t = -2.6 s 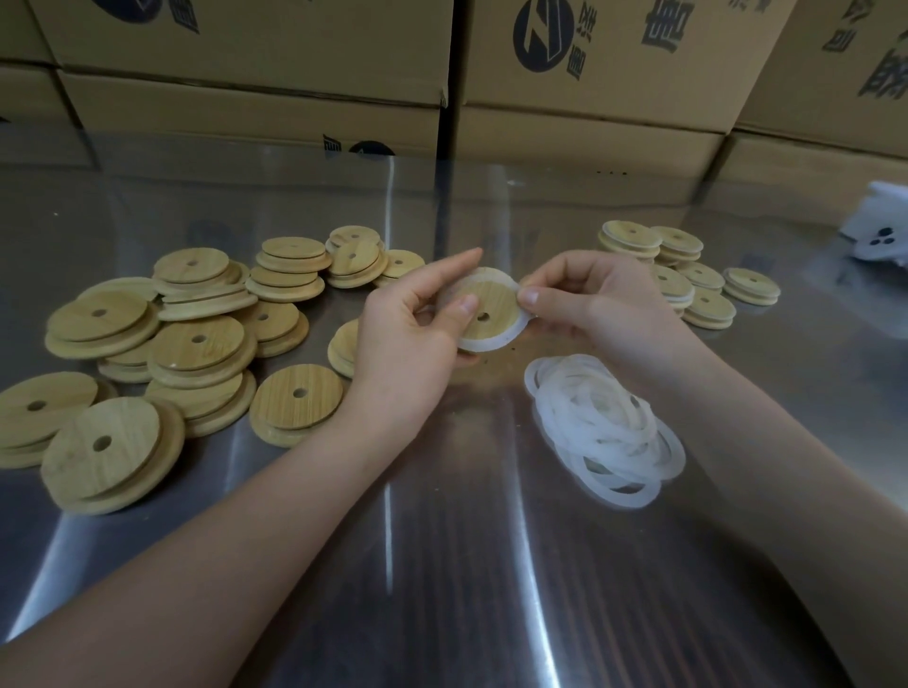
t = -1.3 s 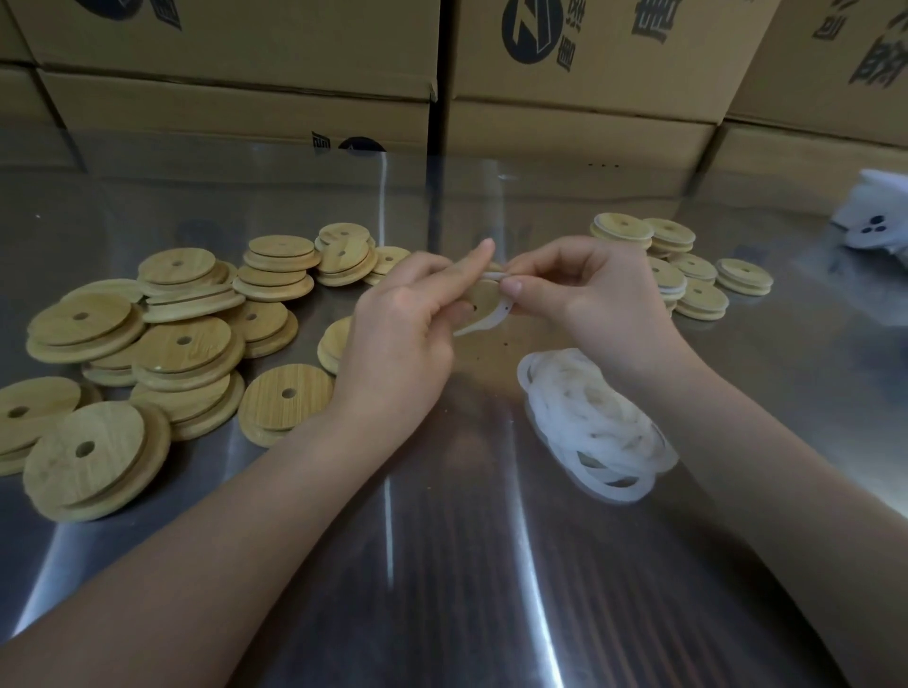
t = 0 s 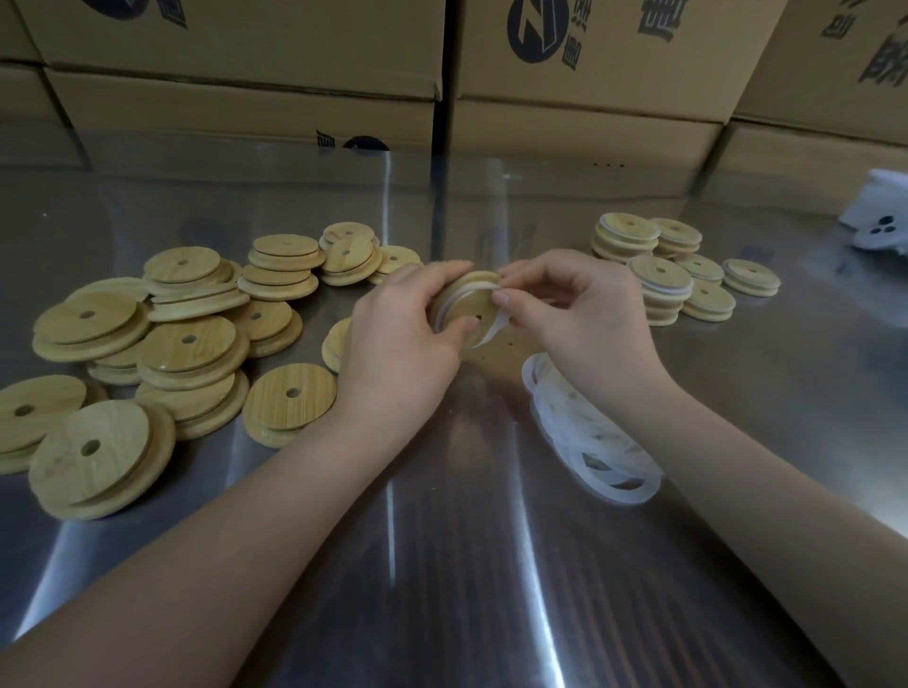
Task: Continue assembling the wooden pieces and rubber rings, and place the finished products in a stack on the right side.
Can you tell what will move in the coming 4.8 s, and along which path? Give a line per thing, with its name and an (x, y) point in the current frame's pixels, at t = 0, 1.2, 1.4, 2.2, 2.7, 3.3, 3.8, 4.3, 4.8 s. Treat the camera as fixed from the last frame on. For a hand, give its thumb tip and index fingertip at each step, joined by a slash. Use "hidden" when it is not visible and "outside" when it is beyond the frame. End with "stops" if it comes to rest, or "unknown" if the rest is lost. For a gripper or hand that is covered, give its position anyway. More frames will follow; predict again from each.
left hand: (477, 312)/(471, 250) (466, 317)/(477, 287) (475, 315)/(480, 277) (483, 313)/(477, 282) (477, 307)/(487, 283) (470, 311)/(485, 280) (486, 305)/(479, 276) (481, 304)/(492, 269) (473, 310)/(495, 274)
right hand: (495, 294)/(497, 288) (500, 302)/(502, 305) (498, 304)/(499, 306) (488, 308)/(494, 306) (499, 303)/(503, 303) (502, 307)/(505, 306) (498, 298)/(505, 285) (498, 298)/(499, 296) (505, 304)/(509, 301)

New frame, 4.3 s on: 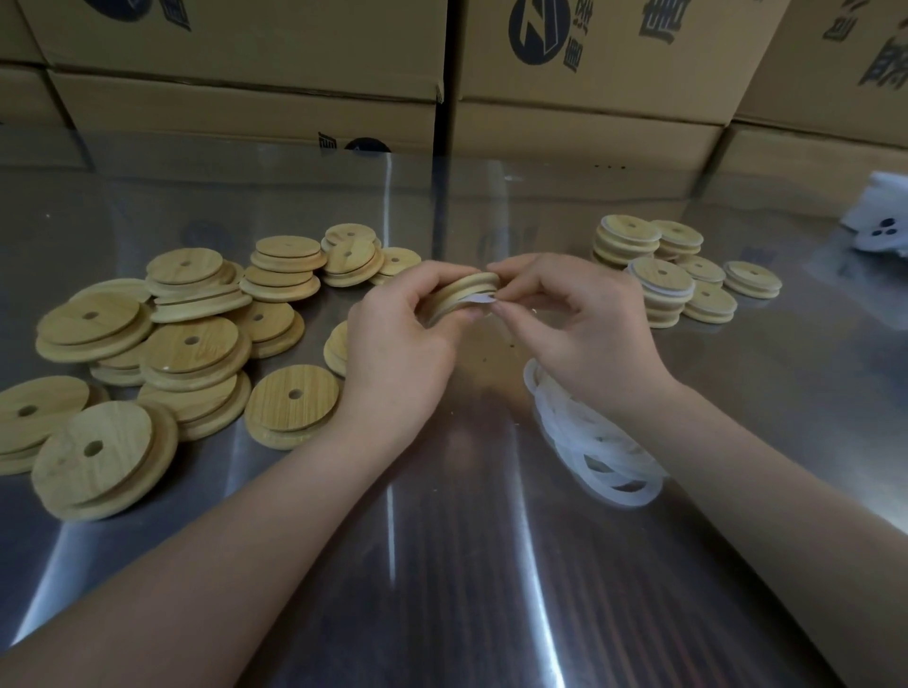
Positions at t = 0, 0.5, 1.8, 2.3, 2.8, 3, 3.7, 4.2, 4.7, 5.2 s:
round bamboo lid: (461, 295) (465, 298) (466, 299) (462, 294) (462, 300) (463, 299) (471, 305) (473, 306) (473, 316) (470, 319)
left hand: (484, 306)/(495, 272) (475, 312)/(497, 276) (489, 308)/(481, 282) (484, 305)/(485, 281) (484, 309)/(489, 281) (486, 312)/(491, 281) (489, 312)/(488, 279) (489, 307)/(482, 279) (490, 308)/(481, 278) (479, 305)/(470, 277)

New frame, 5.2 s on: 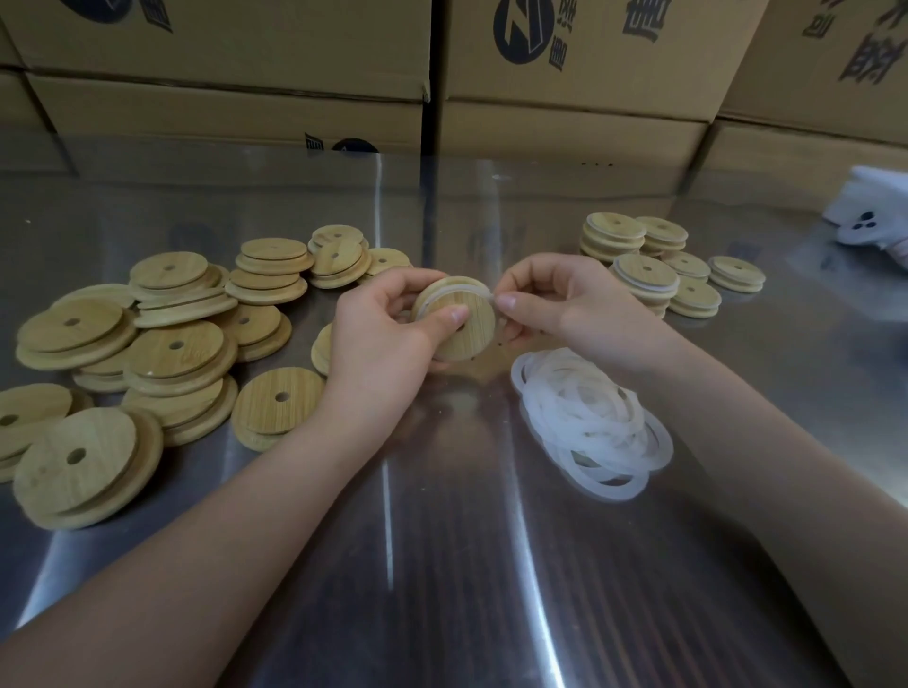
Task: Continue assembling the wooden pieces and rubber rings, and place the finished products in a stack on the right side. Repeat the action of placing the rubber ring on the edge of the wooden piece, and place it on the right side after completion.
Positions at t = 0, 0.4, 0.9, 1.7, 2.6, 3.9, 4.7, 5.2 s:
round bamboo lid: (455, 318) (458, 319) (461, 322) (459, 324) (467, 309) (643, 258) (653, 262) (653, 262)
white rubber ring: (455, 318) (459, 320) (462, 322) (459, 324) (467, 314) (643, 265) (649, 267) (654, 268)
round bamboo lid: (74, 333) (74, 333) (74, 333) (74, 333) (74, 333) (74, 333) (74, 333) (27, 332)
left hand: (465, 304)/(455, 276) (464, 304)/(453, 277) (469, 301)/(453, 281) (464, 304)/(453, 284) (435, 283)/(451, 274) (452, 323)/(480, 326) (411, 272)/(432, 266) (246, 243)/(197, 232)
right hand: (495, 300)/(494, 306) (496, 311)/(497, 313) (503, 306)/(504, 308) (495, 310)/(494, 313) (485, 304)/(488, 256) (689, 255)/(657, 233) (669, 231)/(643, 213) (527, 301)/(498, 290)

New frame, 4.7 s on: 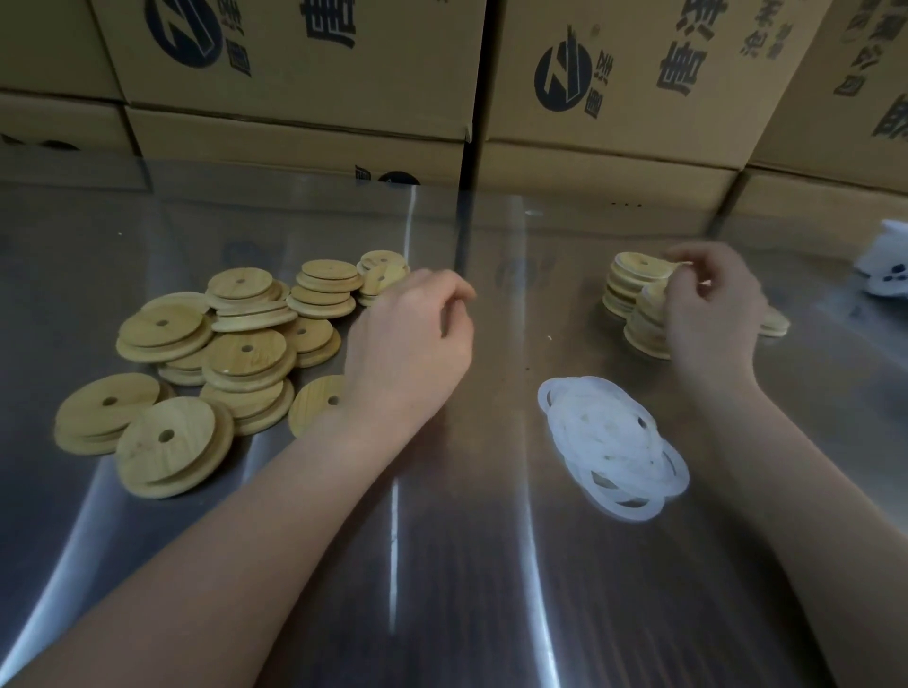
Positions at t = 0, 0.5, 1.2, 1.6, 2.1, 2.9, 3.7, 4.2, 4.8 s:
round bamboo lid: hidden hidden hidden hidden hidden (436, 310) (460, 327) (476, 336) (496, 341)
white rubber ring: hidden hidden hidden hidden hidden (573, 411) (546, 364) (518, 358) (504, 345)
round bamboo lid: (163, 332) (134, 329) (220, 326) (248, 327) (258, 326) stops
round bamboo lid: (243, 287) (255, 284) (272, 280) (293, 281) (296, 282) (306, 286) stops
round bamboo lid: (329, 275) (333, 274) (344, 268) (363, 263) (359, 270) stops
round bamboo lid: (321, 301) (327, 302) (352, 300) (370, 298) (375, 301) (367, 304) stops
round bamboo lid: (248, 359) (248, 359) (318, 366) (349, 367) (345, 363) (336, 356) stops
round bamboo lid: (173, 444) (173, 444) (251, 450) (284, 458) (275, 452) (259, 440) stops
round bamboo lid: (250, 403) (250, 403) (300, 407) (329, 408) (323, 403) (309, 392) stops
round bamboo lid: (382, 279) (382, 279) (397, 279) (416, 277) stops
round bamboo lid: (184, 367) (193, 364) (205, 358) (223, 356) (234, 356) stops
left hand: (455, 298)/(473, 294) (311, 264)/(267, 252) (368, 301)/(361, 291) (382, 292)/(380, 278) (377, 326)/(357, 293) (456, 347)/(443, 252) (471, 380)/(464, 299) (481, 303)/(484, 297) (498, 347)/(511, 300)
right hand: (692, 274)/(668, 257) (555, 330)/(530, 318) (548, 342)/(521, 334) (552, 335)/(524, 331) (549, 336)/(523, 332) (542, 385)/(538, 385) (546, 329)/(547, 334) (524, 312)/(528, 321) (522, 301)/(523, 307)

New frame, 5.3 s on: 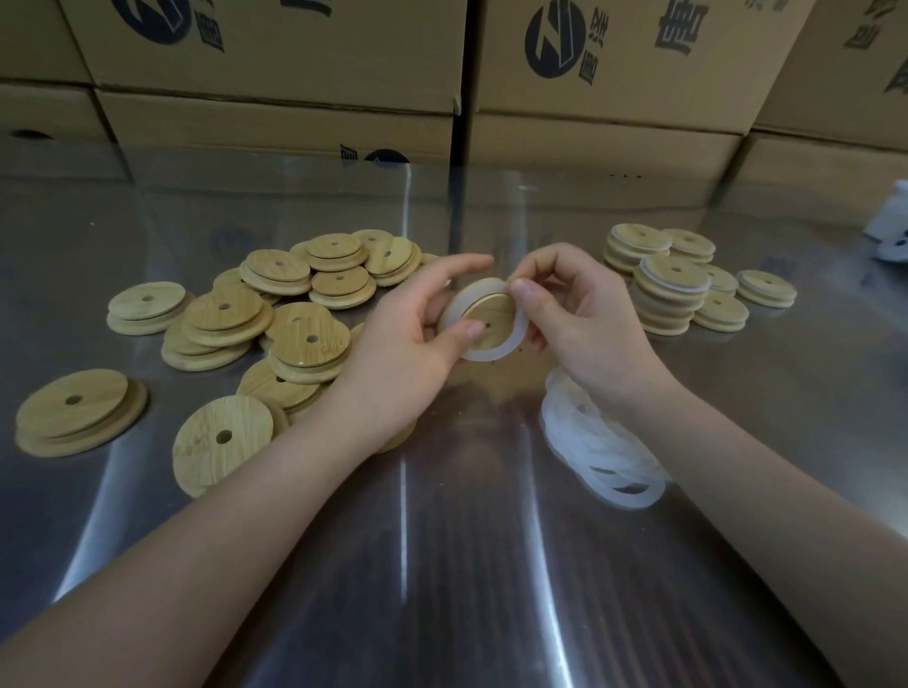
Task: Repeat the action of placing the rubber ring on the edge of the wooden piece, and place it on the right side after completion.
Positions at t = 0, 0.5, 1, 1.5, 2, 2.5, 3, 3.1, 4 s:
round bamboo lid: (482, 318) (486, 309) (481, 308) (484, 319) (463, 300) (467, 299) (455, 301) stops
white rubber ring: (485, 319) (486, 317) (484, 319) (488, 325) (464, 297) (470, 297) (459, 310) stops
left hand: (478, 325)/(496, 261) (480, 299)/(475, 295) (462, 307)/(449, 310) (484, 317)/(499, 269) (456, 292)/(468, 257) (454, 296)/(460, 242) (478, 315)/(476, 281) (473, 317)/(464, 288) (454, 310)/(475, 275)
right hand: (510, 279)/(511, 284) (512, 281)/(513, 287) (503, 284)/(503, 288) (506, 282)/(503, 289) (503, 288)/(505, 295) (509, 299)/(509, 307) (487, 309)/(496, 305) stops

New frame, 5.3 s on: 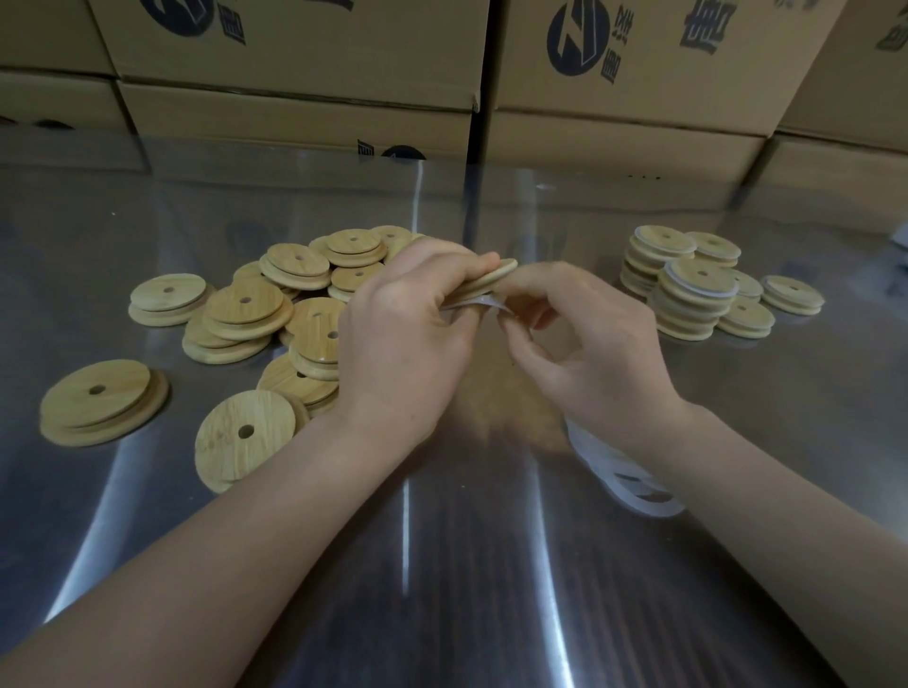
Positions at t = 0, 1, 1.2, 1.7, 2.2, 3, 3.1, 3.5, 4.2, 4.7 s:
round bamboo lid: (480, 281) (482, 299) (482, 298) (486, 295) (482, 304) (457, 292) (452, 291) (454, 291) (481, 301) (480, 306)
white rubber ring: (478, 302) (480, 311) (480, 309) (476, 309) (481, 315) (457, 307) (455, 305) (457, 307) (482, 315) (483, 314)
left hand: (468, 296)/(489, 253) (486, 311)/(503, 264) (483, 307)/(500, 261) (474, 308)/(501, 265) (491, 309)/(509, 273) (456, 298)/(472, 267) (457, 296)/(468, 269) (467, 294)/(472, 260) (491, 310)/(497, 276) (488, 319)/(498, 295)
right hand: (517, 312)/(501, 293) (509, 309)/(503, 307) (505, 313)/(509, 308) (506, 307)/(487, 293) (503, 315)/(510, 314) (608, 281)/(614, 292) (643, 317)/(656, 330) (736, 358)/(758, 377) (488, 339)/(512, 328) (513, 319)/(517, 324)

